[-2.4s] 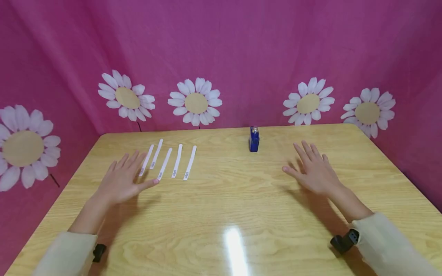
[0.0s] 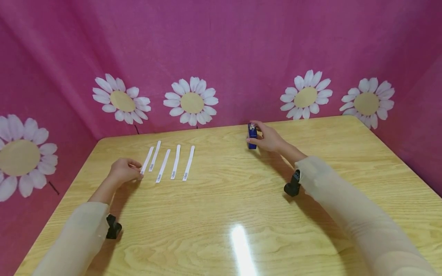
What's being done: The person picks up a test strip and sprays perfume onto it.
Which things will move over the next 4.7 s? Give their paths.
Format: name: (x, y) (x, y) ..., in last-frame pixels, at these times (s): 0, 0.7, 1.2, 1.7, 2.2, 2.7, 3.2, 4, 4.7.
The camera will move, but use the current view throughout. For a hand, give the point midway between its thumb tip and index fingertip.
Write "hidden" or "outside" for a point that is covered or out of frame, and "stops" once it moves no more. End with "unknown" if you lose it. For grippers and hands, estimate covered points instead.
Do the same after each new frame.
blue perfume bottle: (252, 136) (252, 136) (255, 136) (260, 142) (260, 147) (255, 150) (249, 153) (246, 155) (242, 158)
white paper test strip: (147, 160) (146, 160) (144, 159) (154, 158) (167, 158) (181, 157) (192, 160) (202, 162) (209, 165)
left hand: (149, 171) (149, 171) (147, 168) (158, 167) (169, 166) (182, 166) (193, 169) (202, 171) (206, 175)
right hand: (251, 130) (252, 132) (255, 131) (260, 136) (259, 139) (253, 143) (247, 146) (239, 148) (234, 153)

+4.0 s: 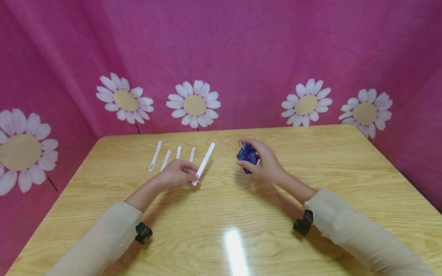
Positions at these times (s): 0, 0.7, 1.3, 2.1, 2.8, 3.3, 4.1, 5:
blue perfume bottle: (247, 158) (243, 161) (243, 163) (261, 161) (273, 163) (279, 164) stops
white paper test strip: (204, 164) (210, 167) (210, 167) (188, 167) (159, 169) (143, 176) (136, 182) (134, 188)
left hand: (203, 173) (207, 177) (207, 177) (188, 177) (162, 178) (146, 186) (142, 181) (159, 163)
right hand: (240, 151) (235, 156) (235, 158) (252, 156) (265, 156) (271, 156) stops

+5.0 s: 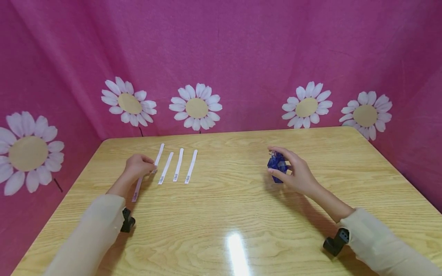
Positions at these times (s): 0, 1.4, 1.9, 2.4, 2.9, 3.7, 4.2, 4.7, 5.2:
blue perfume bottle: (278, 166) (278, 164) (279, 165) (276, 165) (274, 165) (268, 164) (267, 166) (266, 164) (261, 165)
white paper test strip: (159, 156) (160, 157) (164, 156) (169, 157) (171, 158) (180, 163) (187, 165) (195, 167) (203, 169)
left hand: (162, 165) (162, 163) (164, 163) (169, 163) (172, 166) (182, 170) (189, 173) (197, 174) (204, 177)
right hand: (270, 158) (271, 156) (272, 156) (269, 157) (266, 157) (261, 156) (260, 158) (258, 156) (253, 158)

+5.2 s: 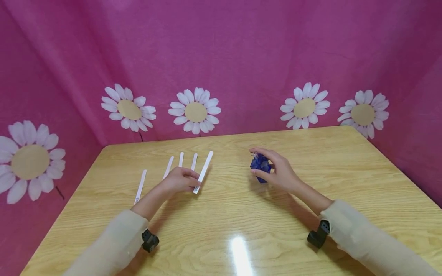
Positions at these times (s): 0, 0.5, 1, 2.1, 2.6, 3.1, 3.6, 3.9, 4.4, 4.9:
blue perfume bottle: (260, 166) (253, 167) (250, 168) (259, 167) (275, 162) (280, 162) (281, 163) (281, 164) stops
white paper test strip: (203, 172) (210, 175) (212, 178) (210, 175) (188, 170) (165, 169) (156, 173) (155, 172) (161, 164) (161, 164)
left hand: (205, 180) (211, 183) (212, 184) (206, 184) (183, 180) (165, 174) (158, 174) (159, 174) (171, 178) (171, 178)
right hand: (253, 159) (244, 161) (241, 162) (249, 162) (266, 156) (271, 155) (273, 156) unknown

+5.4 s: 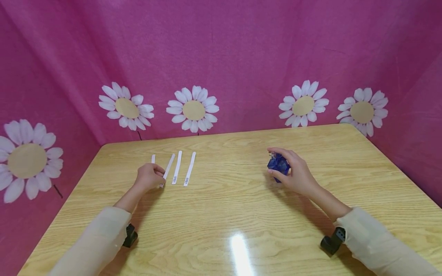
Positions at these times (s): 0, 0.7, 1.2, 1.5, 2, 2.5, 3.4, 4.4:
blue perfume bottle: (278, 166) (277, 164) (273, 164) (270, 164) (261, 163) (254, 161) (250, 163) (263, 161)
white paper test strip: (168, 169) (171, 167) (180, 163) (190, 163) (206, 164) (215, 167) (216, 171) (183, 173)
left hand: (170, 177) (170, 177) (181, 175) (191, 177) (205, 177) (213, 179) (215, 180) (187, 184)
right hand: (270, 159) (268, 158) (265, 158) (262, 157) (252, 157) (245, 155) (241, 159) (254, 156)

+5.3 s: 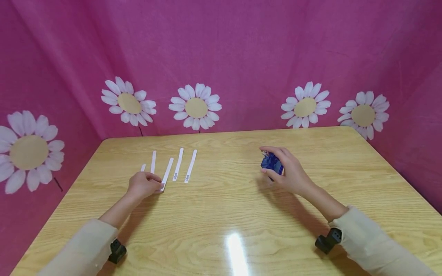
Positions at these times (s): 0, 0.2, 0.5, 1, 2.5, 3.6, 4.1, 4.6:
blue perfume bottle: (272, 164) (272, 164) (272, 165) (273, 165) (273, 167) (271, 168) (267, 167) (263, 165)
white paper test strip: (166, 175) (162, 176) (159, 176) (157, 181) stops
white paper test strip: (178, 164) (178, 164) (178, 164) (178, 164) (186, 165) (194, 165) (205, 166) (215, 168)
left hand: (167, 183) (164, 184) (163, 184) (171, 177) (182, 171) (194, 171) (204, 174) (211, 174)
right hand: (263, 158) (262, 158) (263, 159) (263, 159) (264, 161) (261, 162) (258, 161) (254, 158)

